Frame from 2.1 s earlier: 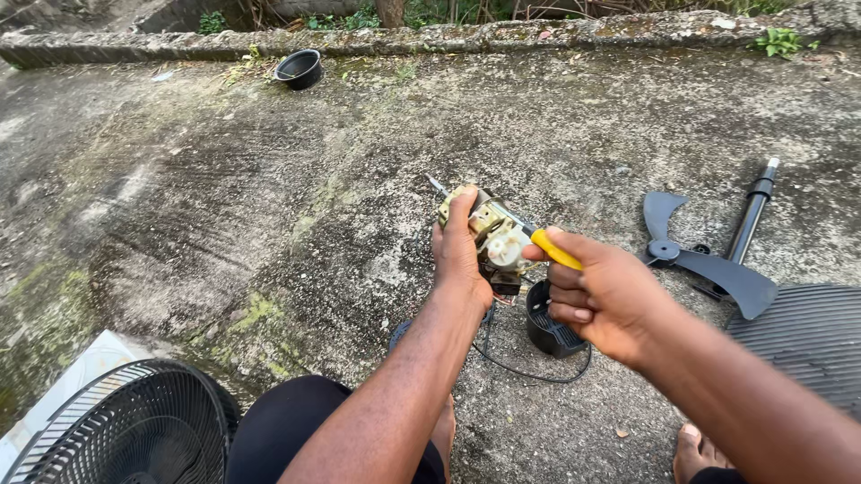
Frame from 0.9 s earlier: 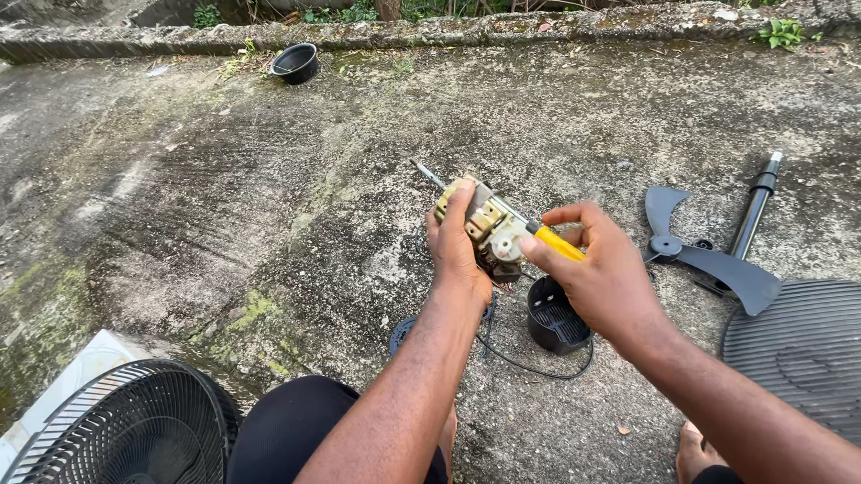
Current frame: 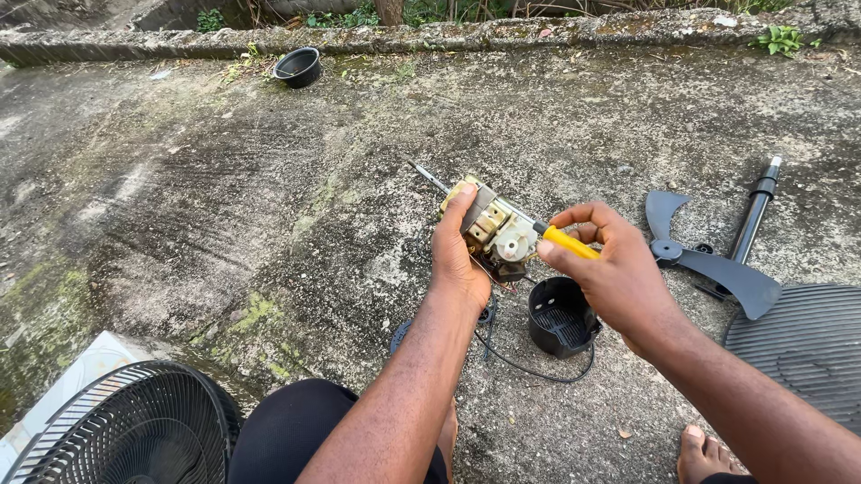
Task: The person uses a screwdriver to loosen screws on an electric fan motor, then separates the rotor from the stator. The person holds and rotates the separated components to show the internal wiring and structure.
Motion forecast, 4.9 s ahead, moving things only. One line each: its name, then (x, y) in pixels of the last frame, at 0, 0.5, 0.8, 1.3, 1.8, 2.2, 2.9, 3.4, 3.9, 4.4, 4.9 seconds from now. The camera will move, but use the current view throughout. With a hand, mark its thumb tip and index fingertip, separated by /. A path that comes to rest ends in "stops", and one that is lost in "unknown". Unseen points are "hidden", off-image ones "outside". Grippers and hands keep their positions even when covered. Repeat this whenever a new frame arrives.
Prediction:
metal fan motor with white gearbox and wires: (490, 222) (492, 207) (488, 198) (480, 219) stops
yellow-handled screwdriver: (552, 234) (557, 245) (555, 244) (546, 276) (535, 253) (546, 236) (552, 238) (550, 238) (548, 237) (544, 232) (540, 229)
left hand: (465, 193)/(481, 199) (482, 185)/(490, 186) (496, 189)/(435, 174) (458, 174)/(463, 178) (463, 183)/(473, 183) (455, 185)/(458, 190) stops
right hand: (547, 244)/(554, 235) (554, 227)/(550, 248) (553, 223)/(541, 238) (534, 244)/(519, 253) (534, 250)/(530, 258) (545, 242)/(555, 240) (538, 246)/(560, 243) (537, 242)/(554, 240) (533, 249)/(557, 244) (557, 231)/(568, 254) (553, 235)/(565, 253)

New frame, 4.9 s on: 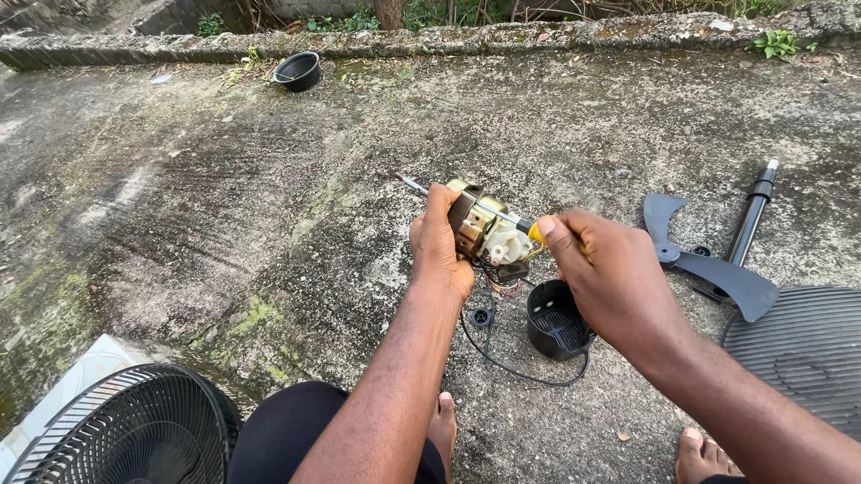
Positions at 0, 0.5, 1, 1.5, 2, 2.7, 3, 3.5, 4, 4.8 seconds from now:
right hand: (549, 238)/(561, 255) (545, 238)/(556, 260) (531, 237)/(539, 218) (533, 240)/(541, 221) (550, 241)/(550, 246) (528, 251)/(541, 226) (532, 253)/(538, 229) (531, 254)/(537, 226) (532, 253)/(540, 235) (530, 254)/(540, 232)

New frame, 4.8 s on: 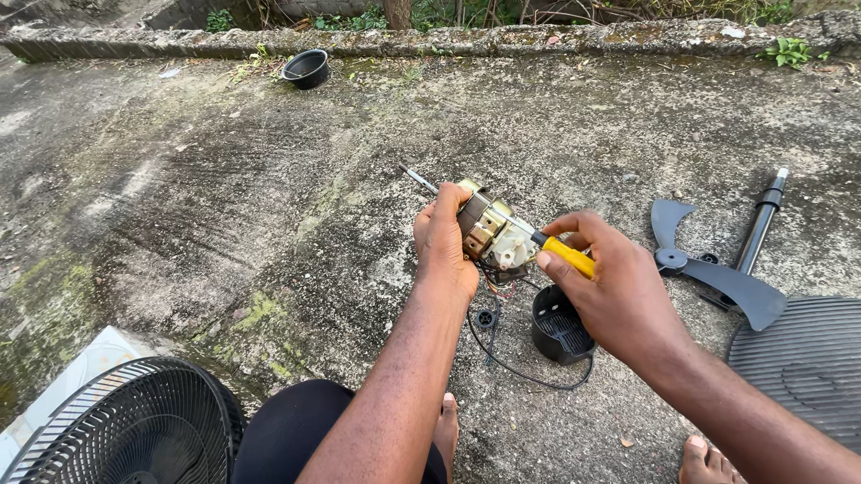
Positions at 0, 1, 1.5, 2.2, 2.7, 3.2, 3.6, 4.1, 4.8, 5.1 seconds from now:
metal fan motor with white gearbox and wires: (490, 230) (485, 226) (487, 228) (485, 227) (484, 229) (484, 229) (484, 231) (498, 236) (541, 279) (539, 274)
yellow-handled screwdriver: (552, 245) (550, 242) (549, 245) (551, 242) (553, 244) (544, 246) (545, 246) (568, 233) (563, 223) (580, 199)
left hand: (462, 191)/(453, 199) (460, 187)/(459, 197) (460, 187)/(462, 194) (459, 187)/(459, 194) (458, 188)/(459, 196) (459, 188)/(461, 195) (457, 187)/(459, 193) (474, 198)/(474, 204) (528, 227)/(520, 232) (526, 224)/(525, 233)
right hand: (541, 258)/(551, 236) (543, 252)/(547, 230) (536, 260)/(547, 233) (547, 250)/(547, 234) (545, 259)/(548, 235) (547, 250)/(538, 251) (534, 247)/(541, 237) (553, 242)/(557, 230) (544, 243)/(556, 242) (564, 218)/(559, 226)

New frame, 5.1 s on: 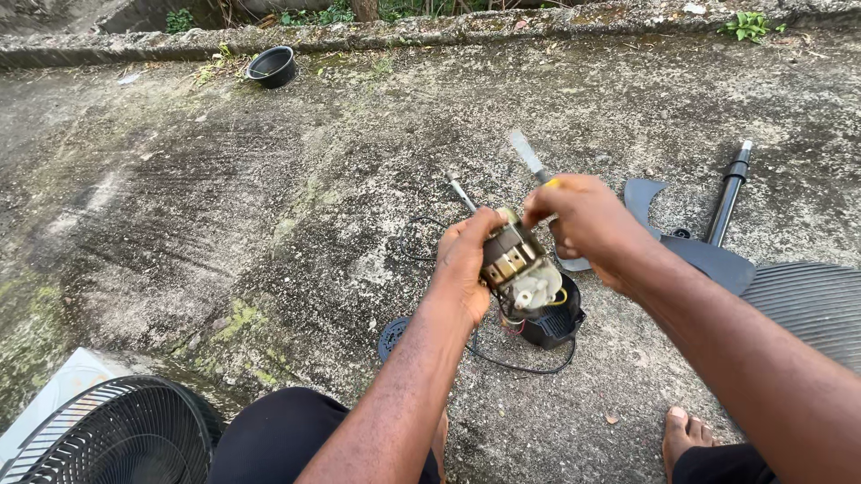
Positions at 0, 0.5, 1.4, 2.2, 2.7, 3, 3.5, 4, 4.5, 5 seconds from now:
metal fan motor with white gearbox and wires: (515, 263) (490, 239) (470, 261) (450, 240) (458, 252) (471, 309) (491, 256) (490, 226) (463, 209) (489, 210)
yellow-handled screwdriver: (550, 184) (548, 201) (504, 224) (550, 351) (546, 369) (546, 292) (568, 229) (559, 193) (561, 211) (576, 206)
left hand: (498, 213)/(499, 222) (469, 194)/(465, 208) (458, 220)/(422, 229) (425, 185)/(411, 204) (435, 201)/(429, 218) (447, 264)/(443, 271) (434, 208)/(483, 212) (422, 168)/(480, 177) (389, 179)/(447, 165) (413, 159)/(465, 164)
right hand: (535, 205)/(532, 214) (522, 222)/(509, 220) (490, 249)/(489, 260) (534, 363)/(541, 363) (532, 373)/(536, 372) (531, 304)/(549, 298) (545, 240)/(550, 261) (555, 212)/(563, 188) (567, 221)/(547, 226) (569, 207)/(556, 208)

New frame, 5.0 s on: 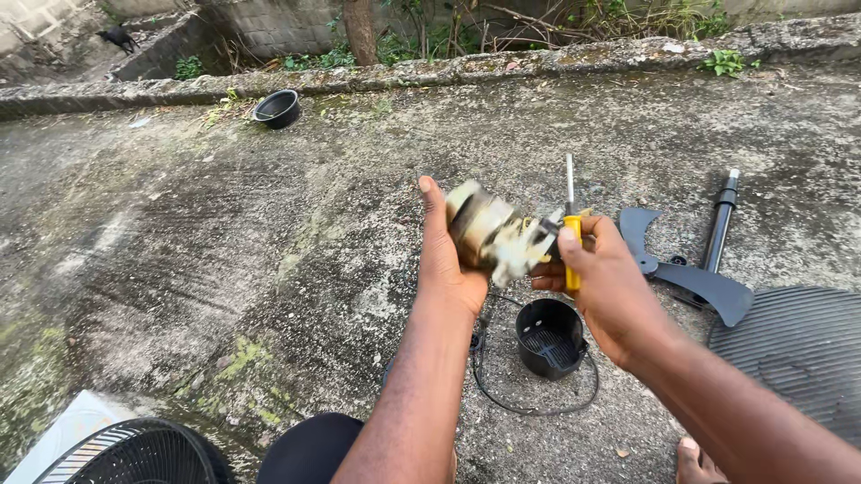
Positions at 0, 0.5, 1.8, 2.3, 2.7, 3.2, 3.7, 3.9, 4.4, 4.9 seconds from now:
metal fan motor with white gearbox and wires: (492, 234) (473, 240) (467, 245) (471, 246) (471, 250) (474, 250) stops
yellow-handled screwdriver: (572, 229) (545, 237) (519, 254) (525, 258) (521, 252) (519, 251) (532, 248) (536, 249) (530, 249) (525, 248)
left hand: (423, 190)/(470, 194) (422, 196)/(445, 201) (423, 198)/(446, 206) (432, 200)/(452, 209) (437, 203)/(455, 215) (438, 206)/(451, 218) (449, 208)/(456, 216) stops
right hand: (565, 229)/(553, 231) (543, 243)/(552, 240) (522, 257)/(525, 281) (540, 242)/(514, 282) (524, 268)/(532, 256) (515, 261)/(535, 246) (534, 256)/(547, 253) (527, 250)/(545, 258) (530, 243)/(553, 264) (537, 249)/(548, 270)

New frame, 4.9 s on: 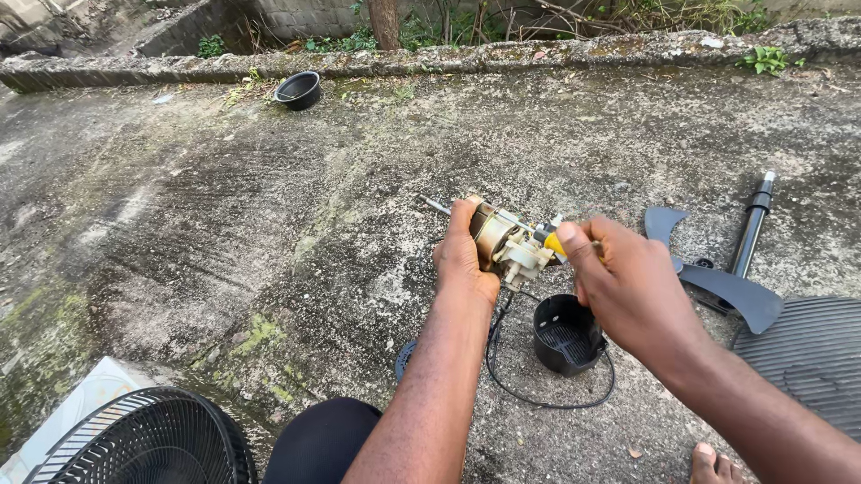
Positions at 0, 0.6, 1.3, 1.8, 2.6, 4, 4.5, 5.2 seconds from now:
right hand: (567, 244)/(576, 265) (555, 246)/(569, 224) (548, 247)/(561, 247) (549, 250)/(557, 252) (568, 236)/(581, 260) (573, 242)/(579, 259) (555, 237)/(569, 216) (566, 241)/(576, 241)

